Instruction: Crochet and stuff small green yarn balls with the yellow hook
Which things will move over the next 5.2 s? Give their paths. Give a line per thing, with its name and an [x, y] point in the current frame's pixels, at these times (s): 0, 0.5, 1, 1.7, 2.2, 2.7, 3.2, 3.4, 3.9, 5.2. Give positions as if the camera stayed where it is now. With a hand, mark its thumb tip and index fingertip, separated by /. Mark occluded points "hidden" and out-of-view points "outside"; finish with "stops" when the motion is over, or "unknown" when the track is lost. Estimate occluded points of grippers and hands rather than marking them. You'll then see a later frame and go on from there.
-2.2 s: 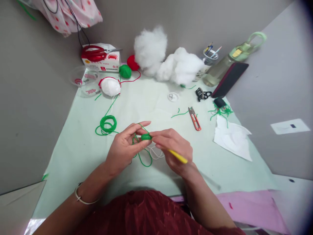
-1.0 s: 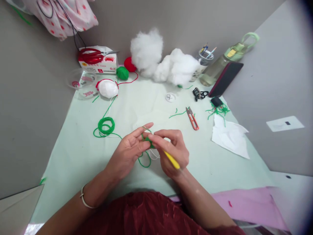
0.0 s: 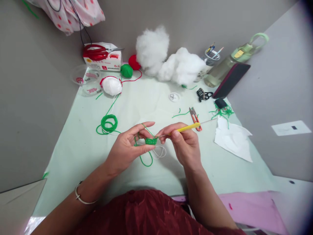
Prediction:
yellow crochet hook: [186, 128] [184, 132] [162, 166] [188, 132] [182, 131] [189, 137] [183, 130] [186, 131] [191, 130] [183, 134]
left hand: [157, 145]/[155, 134] [156, 144]/[155, 130] [153, 136]/[152, 122] [152, 146]/[154, 125] [150, 141]/[154, 125] [148, 135]/[156, 125] [155, 146]/[156, 124] [153, 141]/[156, 128] [151, 134]/[154, 131] [156, 145]/[157, 125]
right hand: [172, 131]/[163, 134] [167, 136]/[159, 139] [155, 146]/[145, 144] [173, 133]/[168, 134] [167, 133]/[162, 133] [173, 133]/[167, 131] [169, 131]/[162, 132] [170, 130]/[164, 130] [177, 128]/[171, 130] [167, 134]/[161, 134]

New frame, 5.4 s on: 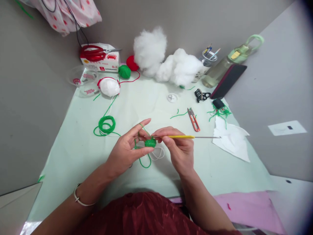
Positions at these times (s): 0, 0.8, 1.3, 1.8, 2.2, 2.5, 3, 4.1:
yellow crochet hook: [180, 137] [175, 135] [180, 129] [179, 133] [175, 137] [160, 156] [172, 178] [188, 136]
left hand: [155, 148]/[151, 120] [157, 152]/[140, 113] [156, 151]/[143, 114] [152, 151]/[145, 116] [151, 150]/[149, 118] [150, 142]/[141, 117] [152, 143]/[149, 121] [153, 150]/[149, 118]
right hand: [163, 136]/[156, 136] [158, 139]/[154, 137] [166, 135]/[161, 136] [162, 139]/[157, 141] [159, 142]/[153, 144] [151, 144]/[143, 145] [155, 152]/[147, 149] [169, 138]/[164, 138]

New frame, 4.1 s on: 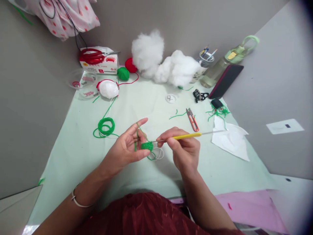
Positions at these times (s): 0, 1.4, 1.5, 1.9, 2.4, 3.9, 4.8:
yellow crochet hook: [186, 136] [182, 135] [181, 134] [180, 128] [170, 143] [172, 136] [180, 131]
left hand: [151, 150]/[147, 119] [152, 146]/[151, 120] [152, 146]/[151, 120] [150, 147]/[153, 124] [156, 147]/[148, 122] [158, 151]/[145, 118] [153, 152]/[148, 121]
right hand: [167, 139]/[162, 139] [165, 138]/[161, 139] [166, 137]/[162, 138] [171, 131]/[167, 136] [152, 142]/[148, 141] [160, 140]/[154, 139] [167, 136]/[162, 141]

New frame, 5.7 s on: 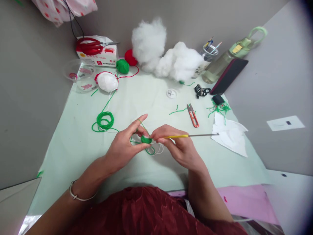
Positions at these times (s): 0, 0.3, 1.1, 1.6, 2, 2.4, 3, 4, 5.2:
yellow crochet hook: [176, 136] [173, 166] [177, 127] [166, 128] [172, 125] [168, 128] [159, 130] [164, 126] [158, 127]
small green crocheted piece: [146, 140] [147, 137] [148, 139] [148, 141] [153, 141] [153, 146] [147, 140] [146, 137] [150, 151]
left hand: [150, 142]/[146, 115] [152, 140]/[144, 114] [155, 143]/[145, 113] [151, 142]/[156, 126] [151, 140]/[158, 131] [154, 140]/[157, 124] [155, 140]/[153, 125] [153, 138]/[152, 127] [155, 148]/[155, 144]
right hand: [156, 141]/[151, 143] [153, 146]/[144, 146] [163, 129]/[157, 131] [152, 136]/[151, 137] [159, 133]/[158, 139] [155, 137]/[156, 142] [149, 138]/[152, 145] [151, 133]/[156, 142] [149, 133]/[155, 140]

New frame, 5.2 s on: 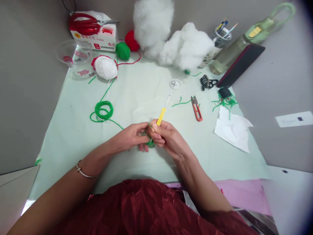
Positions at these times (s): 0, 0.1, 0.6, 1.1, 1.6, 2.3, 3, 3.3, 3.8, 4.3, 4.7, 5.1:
yellow crochet hook: [160, 117] [161, 118] [164, 117] [165, 115] [171, 112] [174, 121] [179, 123] [182, 123] [188, 122] [191, 122] [188, 125] [183, 130]
small green crocheted piece: [151, 143] [151, 143] [152, 142] [154, 138] [158, 131] [154, 126] [164, 131] [165, 132] [171, 126] [171, 121] [166, 122] [162, 125]
left hand: [155, 140]/[156, 136] [154, 140]/[159, 136] [156, 141]/[159, 135] [155, 135]/[154, 125] [158, 138]/[162, 115] [158, 131]/[147, 105] unknown
right hand: [151, 123]/[156, 132] [152, 123]/[157, 132] [154, 123]/[159, 133] [157, 119]/[162, 127] [165, 113]/[173, 119] [162, 118]/[154, 120] [166, 121]/[160, 125] [168, 121]/[162, 126] [176, 116]/[171, 117] [177, 114]/[173, 113] [174, 115]/[170, 114] [167, 119]/[164, 117]

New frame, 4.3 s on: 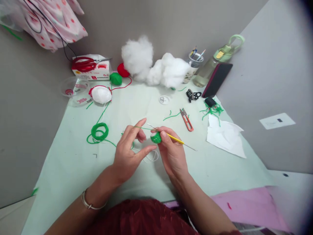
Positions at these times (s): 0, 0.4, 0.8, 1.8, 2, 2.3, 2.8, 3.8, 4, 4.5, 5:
yellow crochet hook: [173, 138] [170, 140] [167, 145] [175, 142] [175, 134] [178, 131] [180, 136] [176, 147] [181, 142] [175, 171] [179, 132]
small green crocheted piece: [156, 138] [152, 139] [149, 142] [147, 142] [147, 143] [147, 145] [145, 144] [145, 146] [149, 151] [147, 146] [146, 146]
left hand: [154, 143]/[146, 118] [153, 143]/[143, 119] [150, 144]/[147, 120] [149, 148]/[143, 122] [148, 149]/[145, 126] [147, 149]/[148, 127] [145, 146]/[150, 128] [146, 147]/[152, 129] [149, 150]/[155, 132] [150, 148]/[145, 124] [149, 148]/[148, 128]
right hand: [159, 131]/[158, 131] [157, 133]/[154, 132] [152, 137]/[149, 135] [159, 138]/[156, 137] [164, 135]/[159, 135] [169, 133]/[161, 138] [164, 139]/[157, 141] [157, 148]/[149, 149] [161, 149]/[153, 153] [155, 151]/[146, 147] [167, 136]/[160, 138]

